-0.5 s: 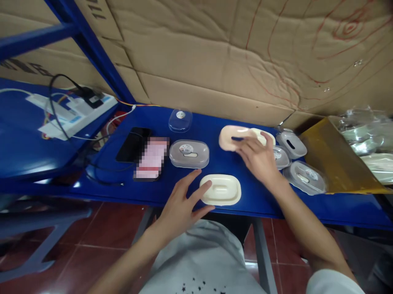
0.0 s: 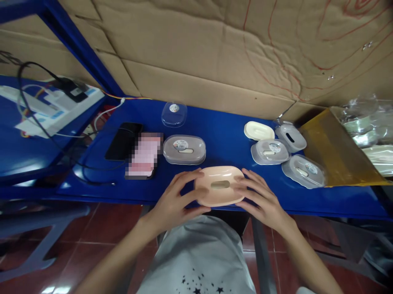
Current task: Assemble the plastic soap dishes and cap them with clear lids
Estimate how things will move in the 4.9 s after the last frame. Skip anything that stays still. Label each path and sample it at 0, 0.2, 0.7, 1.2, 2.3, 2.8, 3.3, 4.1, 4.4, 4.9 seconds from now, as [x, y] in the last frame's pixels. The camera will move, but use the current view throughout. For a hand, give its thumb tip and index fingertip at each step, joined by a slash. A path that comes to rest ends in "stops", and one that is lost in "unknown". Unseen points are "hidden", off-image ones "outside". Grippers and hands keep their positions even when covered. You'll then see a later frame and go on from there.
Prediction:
peach slotted soap tray: [220, 185] [217, 185] [219, 186] [217, 184] [217, 180] [221, 181] [220, 179] [228, 143] [197, 115] [197, 115]
clear lid with sticker: [174, 114] [174, 114] [174, 114] [174, 114] [235, 137] [227, 153] [220, 175] [229, 139] [196, 110] [196, 110]
gray slotted soap tray: [270, 154] [270, 154] [270, 154] [270, 154] [270, 154] [270, 154] [270, 154] [270, 154] [270, 150] [214, 131]
clear lid with sticker: [272, 149] [272, 149] [272, 149] [272, 149] [272, 149] [272, 149] [272, 149] [272, 149] [269, 146] [214, 126]
left hand: [208, 206]/[207, 193] [205, 203]/[204, 194] [204, 199]/[206, 196] [206, 203]/[210, 194] [208, 195]/[215, 192] [211, 194]/[215, 178] [209, 193]/[211, 184] [207, 186]/[215, 174] [198, 178]/[203, 167] [207, 190]/[213, 181]
right hand: [237, 202]/[232, 192] [237, 200]/[232, 194] [237, 201]/[232, 195] [233, 173]/[224, 162] [234, 154]/[236, 135] [232, 169]/[238, 154] [230, 195]/[232, 182] [237, 161]/[237, 143] [256, 152]/[266, 138] [252, 131]/[253, 120]

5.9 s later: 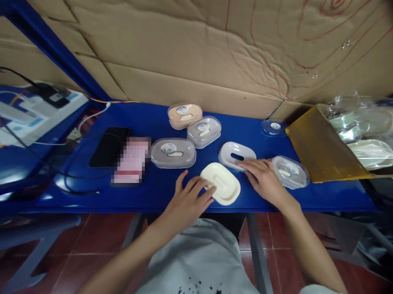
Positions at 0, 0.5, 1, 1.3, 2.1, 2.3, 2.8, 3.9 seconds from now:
gray slotted soap tray: [237, 156] [244, 179] [211, 179] [208, 178] [205, 184] [203, 185] [203, 186] [202, 188]
cream soap dish base: [220, 183] [195, 186] [205, 191] [212, 194] [209, 182] [208, 183] [208, 183] hidden
clear lid with sticker: [273, 127] [273, 127] [273, 127] [273, 127] [273, 127] [271, 127] [246, 160] [208, 182]
left hand: [211, 197]/[215, 188] [201, 201]/[203, 198] [200, 199]/[200, 190] [200, 196]/[201, 189] [198, 199]/[199, 195] [198, 199]/[199, 194] [196, 200]/[199, 195] [204, 208]/[202, 184]
right hand: [247, 172]/[236, 165] [254, 197]/[249, 190] [231, 196]/[225, 187] [229, 191]/[223, 184] [253, 163]/[247, 150] [269, 134]/[273, 124] [245, 165]/[241, 142] [223, 201]/[219, 180]

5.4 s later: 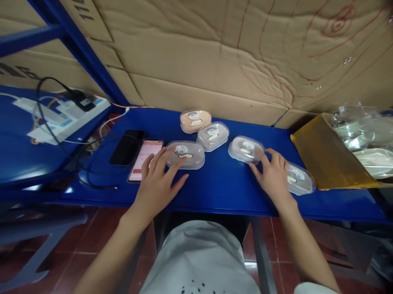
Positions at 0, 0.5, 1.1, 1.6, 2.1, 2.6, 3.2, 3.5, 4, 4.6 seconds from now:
clear lid with sticker: [195, 116] [195, 116] [195, 116] [195, 116] [192, 115] [189, 114] [177, 118] [171, 121] stops
gray slotted soap tray: [246, 150] [251, 135] [251, 135] [251, 135] [251, 135] [251, 135] [251, 135] [251, 135] [251, 135] [260, 138]
clear lid with sticker: [247, 146] [245, 127] [247, 128] [259, 130] [272, 132] stops
gray slotted soap tray: [185, 156] [209, 183] [211, 170] [211, 170] [211, 170] [211, 170] [211, 170] [211, 170] [211, 170] [210, 191]
clear lid with sticker: [183, 151] [208, 180] [229, 153] [235, 157] stops
gray slotted soap tray: [213, 137] [213, 137] [213, 137] [220, 137] [213, 133] [213, 133] [225, 135] [224, 134] [230, 129] [228, 129]
clear lid with sticker: [212, 132] [212, 132] [212, 132] [226, 128] [209, 131] [209, 133] [199, 144] stops
gray slotted soap tray: [297, 180] [288, 176] [274, 171] stops
clear lid with sticker: [299, 176] [291, 173] hidden hidden [295, 158] stops
left hand: [184, 173]/[187, 159] [201, 195]/[206, 176] [229, 158]/[220, 147] [224, 134]/[220, 125] unknown
right hand: [251, 163]/[255, 149] [285, 185]/[290, 167] [249, 138]/[252, 123] [257, 134]/[256, 127] [230, 144]/[223, 130] [225, 139]/[219, 130] [236, 137]/[231, 139] [228, 142]/[221, 135] [231, 132]/[229, 133] [249, 137]/[249, 131]

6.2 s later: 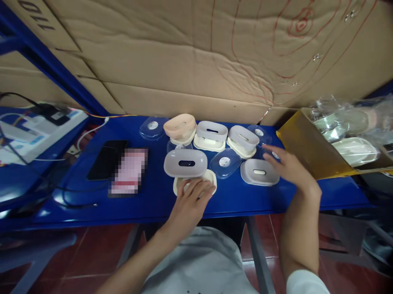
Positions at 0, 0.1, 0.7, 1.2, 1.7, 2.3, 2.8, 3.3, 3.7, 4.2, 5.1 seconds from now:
gray slotted soap tray: [185, 163] [185, 163] [185, 163] [185, 166] [211, 149] [211, 149] [214, 150] [208, 182] [209, 190] [210, 191] [210, 194]
cream soap dish base: [195, 183] [196, 182] [198, 183] [195, 186] [199, 183] [206, 202] [209, 193] [209, 200] [211, 203] [211, 190] hidden
clear lid with sticker: [179, 147] [179, 147] [179, 147] [179, 147] [179, 147] [179, 147] [179, 147] [179, 147] [179, 147] [180, 158] [210, 189]
gray slotted soap tray: [260, 172] [258, 171] [263, 166] [272, 139] [267, 135] stops
left hand: [205, 195]/[215, 189] [205, 195]/[216, 189] [193, 204]/[200, 196] [187, 182]/[187, 165] [205, 181]/[214, 168] [190, 215]/[193, 210] [199, 200]/[200, 186] [204, 197]/[203, 184] [201, 204]/[202, 197] [192, 168]/[184, 155] [208, 206]/[221, 189]
right hand: [266, 154]/[263, 146] [259, 172]/[256, 161] [264, 173]/[262, 168] [272, 155]/[265, 145] [225, 179]/[221, 163] [240, 194]/[234, 182] [231, 163]/[227, 152] [224, 196]/[221, 185] [223, 205]/[219, 194] [222, 210]/[220, 192] [224, 200]/[220, 181]

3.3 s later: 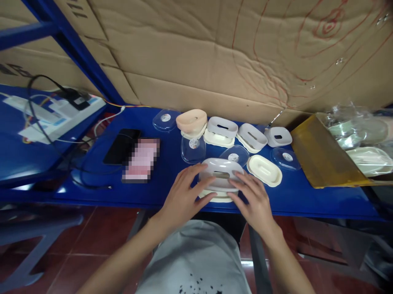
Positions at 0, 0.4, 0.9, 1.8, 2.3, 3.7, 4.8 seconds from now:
gray slotted soap tray: [221, 175] [220, 183] [219, 185] [221, 187] [219, 185] [186, 147] [186, 147]
cream soap dish base: [218, 194] [219, 197] [219, 185] hidden hidden hidden hidden
clear lid with sticker: [235, 158] [235, 158] [235, 158] [235, 158] [235, 158] [209, 190] [192, 173]
clear lid with sticker: [193, 148] [193, 148] [196, 150] [223, 182] [220, 181] [187, 143] [187, 143]
cream soap dish base: [265, 170] [265, 170] [265, 170] [265, 170] [265, 170] [262, 170] [246, 175]
left hand: [212, 190]/[213, 178] [209, 197]/[210, 191] [202, 162]/[196, 148] [215, 199]/[230, 185] [212, 200]/[219, 182] [208, 206]/[214, 184] [200, 189]/[204, 175]
right hand: [232, 192]/[230, 181] [229, 201]/[226, 189] [227, 206]/[228, 188] [232, 196]/[230, 176] [224, 201]/[226, 184] [263, 187]/[260, 176] [257, 151]/[261, 140]

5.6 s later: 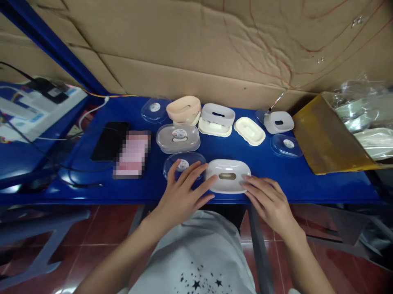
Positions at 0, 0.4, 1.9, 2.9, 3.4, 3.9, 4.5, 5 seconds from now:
gray slotted soap tray: [228, 176] [229, 176] [216, 176] [188, 162] [183, 163] stops
cream soap dish base: [249, 131] [249, 131] [249, 131] [248, 132] [226, 182] [222, 183] [223, 184] [226, 183]
clear lid with sticker: [184, 167] [184, 167] [212, 172] [185, 159] [181, 159] stops
gray slotted soap tray: [218, 114] [218, 114] [218, 114] [218, 114] [218, 114] [234, 135] [224, 181] [228, 181]
cream soap dish base: [228, 190] [229, 176] hidden hidden hidden hidden hidden hidden
clear lid with sticker: [287, 146] [287, 146] [287, 146] [287, 146] [287, 146] [287, 146] [287, 146] [284, 159]
left hand: [210, 192]/[215, 179] [214, 190]/[217, 180] [212, 191]/[222, 170] [188, 176]/[194, 158] [219, 198]/[227, 192] [215, 196]/[221, 185] [211, 197]/[215, 185] [214, 195]/[218, 185]
right hand: [251, 194]/[241, 185] [247, 193]/[241, 183] [228, 190]/[226, 176] [251, 158]/[255, 143] [242, 144]/[238, 132] [245, 153]/[242, 143] [238, 198]/[231, 187] [280, 175]/[283, 159]

